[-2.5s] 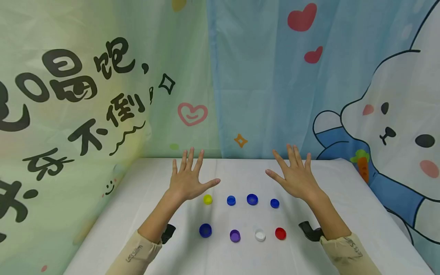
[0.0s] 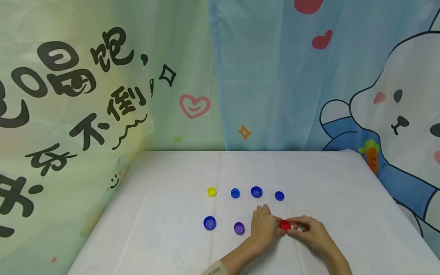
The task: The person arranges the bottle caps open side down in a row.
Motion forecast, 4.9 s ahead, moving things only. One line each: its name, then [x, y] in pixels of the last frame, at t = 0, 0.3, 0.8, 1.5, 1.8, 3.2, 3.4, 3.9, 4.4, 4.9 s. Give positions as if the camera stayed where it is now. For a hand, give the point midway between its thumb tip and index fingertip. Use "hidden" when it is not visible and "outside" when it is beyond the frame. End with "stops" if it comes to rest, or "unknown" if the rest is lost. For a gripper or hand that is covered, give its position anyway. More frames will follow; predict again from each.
red bottle cap: [285, 225] [285, 220] [277, 210] [268, 210] [268, 211] [264, 217] [265, 213] [272, 212] [287, 216] [285, 227]
left hand: [287, 222] [287, 216] [278, 207] [268, 208] [268, 208] [265, 214] [266, 212] [274, 211] [289, 213] [286, 227]
right hand: [290, 222] [291, 217] [283, 209] [274, 209] [274, 210] [269, 214] [271, 212] [278, 210] [292, 215] [290, 226]

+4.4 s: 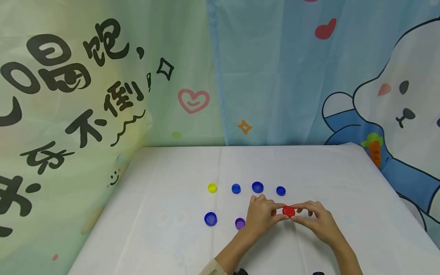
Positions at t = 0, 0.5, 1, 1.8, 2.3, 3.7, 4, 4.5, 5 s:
red bottle cap: [289, 212] [286, 223] stops
white bottle cap: [267, 225] [267, 225] [267, 225] [265, 218] [262, 203] [259, 203] [260, 208] stops
left hand: [291, 209] [288, 222] [273, 212] [267, 214] [264, 201] [259, 201] [261, 206] stops
right hand: [294, 210] [291, 221] [278, 214] [270, 215] [268, 202] [266, 207] stops

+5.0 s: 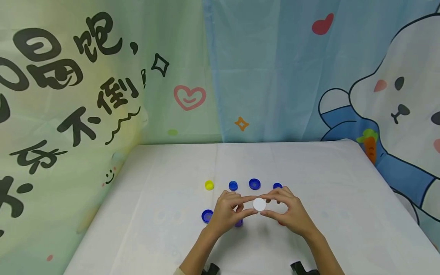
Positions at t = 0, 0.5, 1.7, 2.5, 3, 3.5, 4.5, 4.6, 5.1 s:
white bottle cap: [259, 204] [260, 213] hidden [259, 222] stops
purple bottle cap: [239, 223] [239, 223] [239, 223] [240, 208] [244, 204] stops
left hand: [261, 203] [262, 211] [241, 214] [243, 206] [246, 200] stops
right hand: [265, 203] [265, 212] [245, 215] [246, 208] [250, 204] [250, 204] [253, 201] stops

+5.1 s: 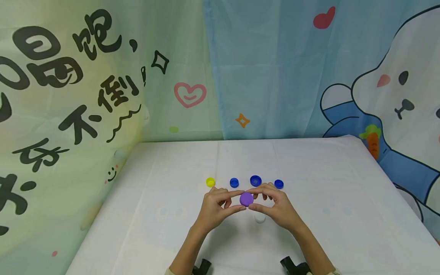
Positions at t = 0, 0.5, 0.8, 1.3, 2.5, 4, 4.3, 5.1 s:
purple bottle cap: [246, 199] [239, 197] [236, 206] [235, 214] hidden [234, 215] stops
large blue bottle cap: hidden hidden hidden hidden [209, 213] [231, 200] stops
left hand: [249, 198] [243, 196] [240, 204] [237, 212] [212, 210] [230, 197] stops
right hand: [253, 198] [246, 196] [242, 205] [240, 213] [216, 209] [237, 199] [238, 199] [243, 196]

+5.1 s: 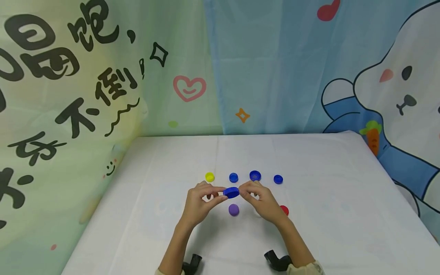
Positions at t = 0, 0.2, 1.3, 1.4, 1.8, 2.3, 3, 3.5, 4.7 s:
large blue bottle cap: [231, 192] [232, 195] [227, 193] [223, 191] [206, 194] [205, 204] [207, 208] stops
yellow bottle cap: [210, 177] [210, 177] [210, 177] [210, 177] [210, 177] [210, 177] [210, 177] [210, 177] [224, 181]
left hand: [232, 192] [233, 194] [229, 192] [225, 191] [211, 193] [210, 203] [209, 193] [213, 169] [225, 180]
right hand: [243, 191] [242, 194] [235, 191] [231, 190] [214, 193] [213, 204] [214, 195] [216, 169] [231, 180]

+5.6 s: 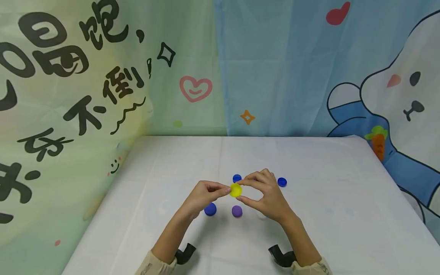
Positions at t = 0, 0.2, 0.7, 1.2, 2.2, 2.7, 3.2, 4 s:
yellow bottle cap: [236, 190] [236, 191] [236, 191] [240, 197] [240, 192] [225, 175] [214, 176] [213, 180]
left hand: [236, 188] [237, 189] [238, 189] [243, 195] [241, 191] [227, 176] [218, 175] [217, 174]
right hand: [243, 190] [243, 191] [243, 191] [247, 193] [247, 190] [233, 175] [222, 175] [225, 172]

